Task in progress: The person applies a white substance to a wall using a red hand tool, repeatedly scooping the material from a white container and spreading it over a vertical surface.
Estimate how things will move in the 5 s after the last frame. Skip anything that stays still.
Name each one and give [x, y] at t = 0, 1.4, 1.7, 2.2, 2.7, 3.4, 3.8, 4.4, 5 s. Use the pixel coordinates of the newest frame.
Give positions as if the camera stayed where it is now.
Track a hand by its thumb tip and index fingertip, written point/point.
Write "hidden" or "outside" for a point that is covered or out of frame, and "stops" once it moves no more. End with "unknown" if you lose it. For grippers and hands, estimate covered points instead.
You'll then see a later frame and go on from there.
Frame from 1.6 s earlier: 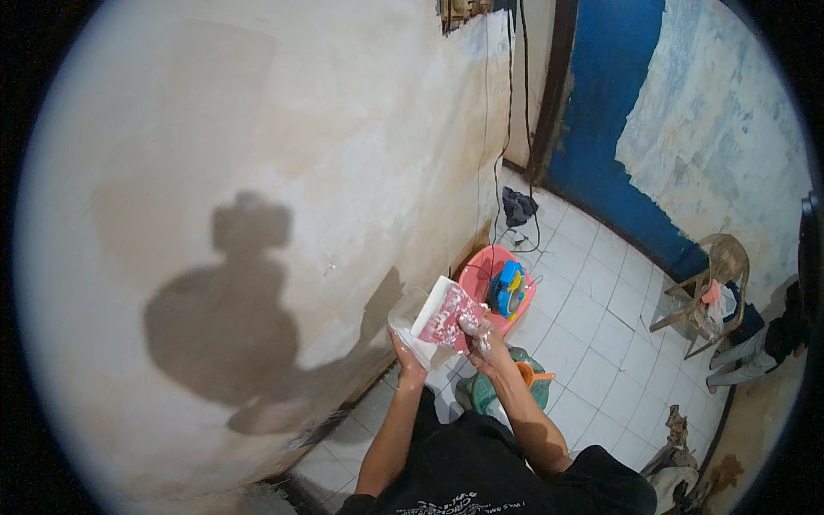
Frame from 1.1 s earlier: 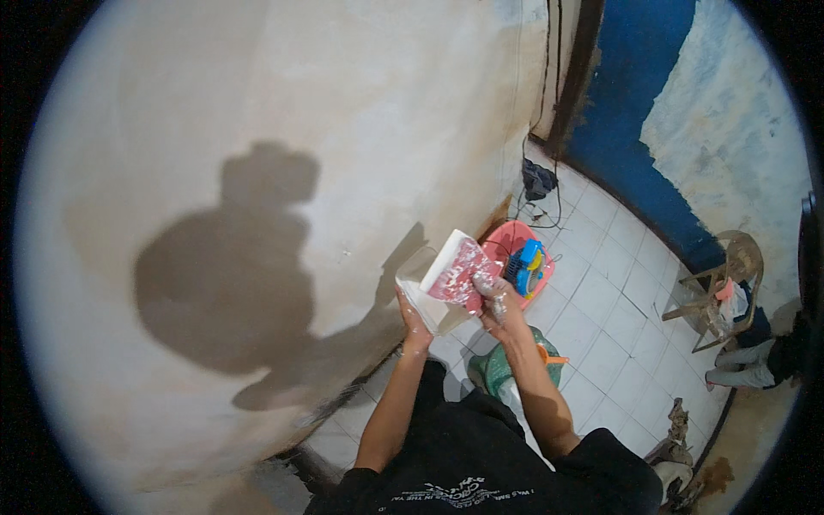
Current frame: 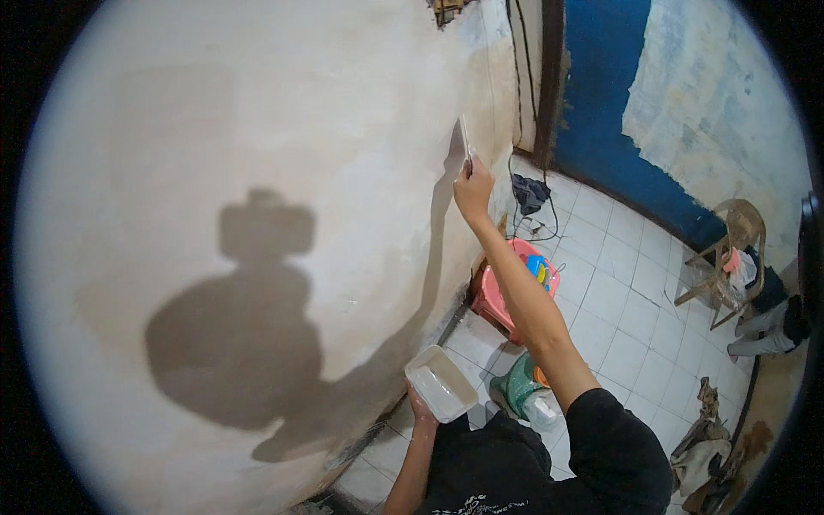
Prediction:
red plastic putty scraper: [466, 144] [431, 244] [443, 190] [479, 194] [460, 225] [462, 193] [442, 311] [449, 407] [460, 444]
white rectangular putty container: [440, 384] hidden [432, 396] [420, 406] [415, 406] [416, 403] [418, 409] [438, 414] [449, 444]
right hand: [462, 173]/[463, 170] [439, 256]/[437, 239] [441, 222]/[441, 209] [470, 214]/[471, 206] [456, 245]/[455, 233] [459, 217]/[459, 207] [451, 330]/[448, 316] [467, 410]/[469, 399] [476, 440]/[483, 436]

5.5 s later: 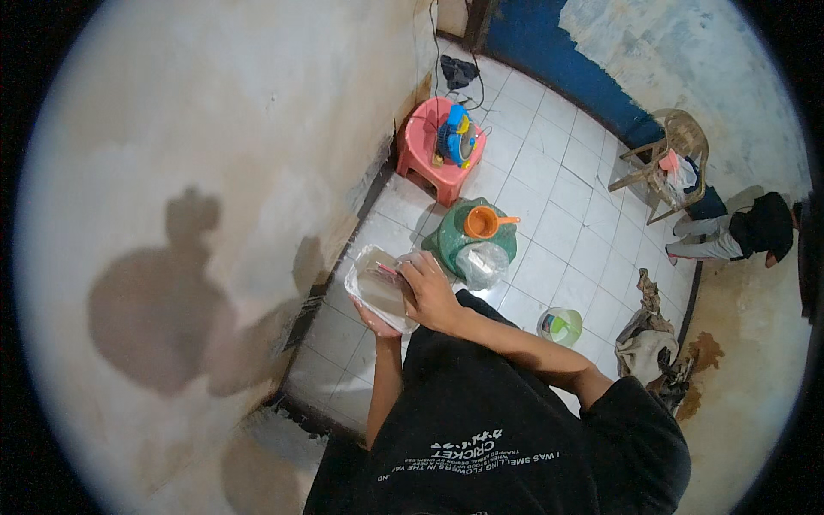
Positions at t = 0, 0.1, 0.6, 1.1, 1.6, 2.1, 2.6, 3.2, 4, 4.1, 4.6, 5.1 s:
red plastic putty scraper: [389, 272] [385, 280] [455, 237] [527, 189] [507, 136] [487, 120] [495, 112] [488, 109] [459, 117] [458, 110] [419, 76] [421, 85]
white rectangular putty container: [380, 288] [381, 293] [428, 257] [493, 219] [490, 162] [479, 148] [492, 136] [476, 133] [435, 127] [434, 131] [436, 187] [440, 190]
left hand: [348, 297]/[368, 268] [352, 302]/[370, 273] [390, 254]/[412, 233] [460, 219]/[470, 199] [450, 161]/[467, 146] [443, 151]/[454, 140] [457, 137]/[465, 128] [445, 141]/[453, 134] [410, 129]/[420, 126] [408, 132]/[417, 128] [404, 192]/[410, 185] [409, 196]/[411, 189]
right hand: [405, 285]/[402, 271] [406, 292]/[403, 280] [475, 234]/[479, 226] [542, 182]/[544, 181] [516, 133]/[516, 128] [493, 117]/[492, 114] [503, 109]/[501, 104] [499, 107]/[502, 106] [475, 115]/[470, 116] [473, 106]/[467, 107] [422, 65]/[419, 66] [421, 71]/[417, 71]

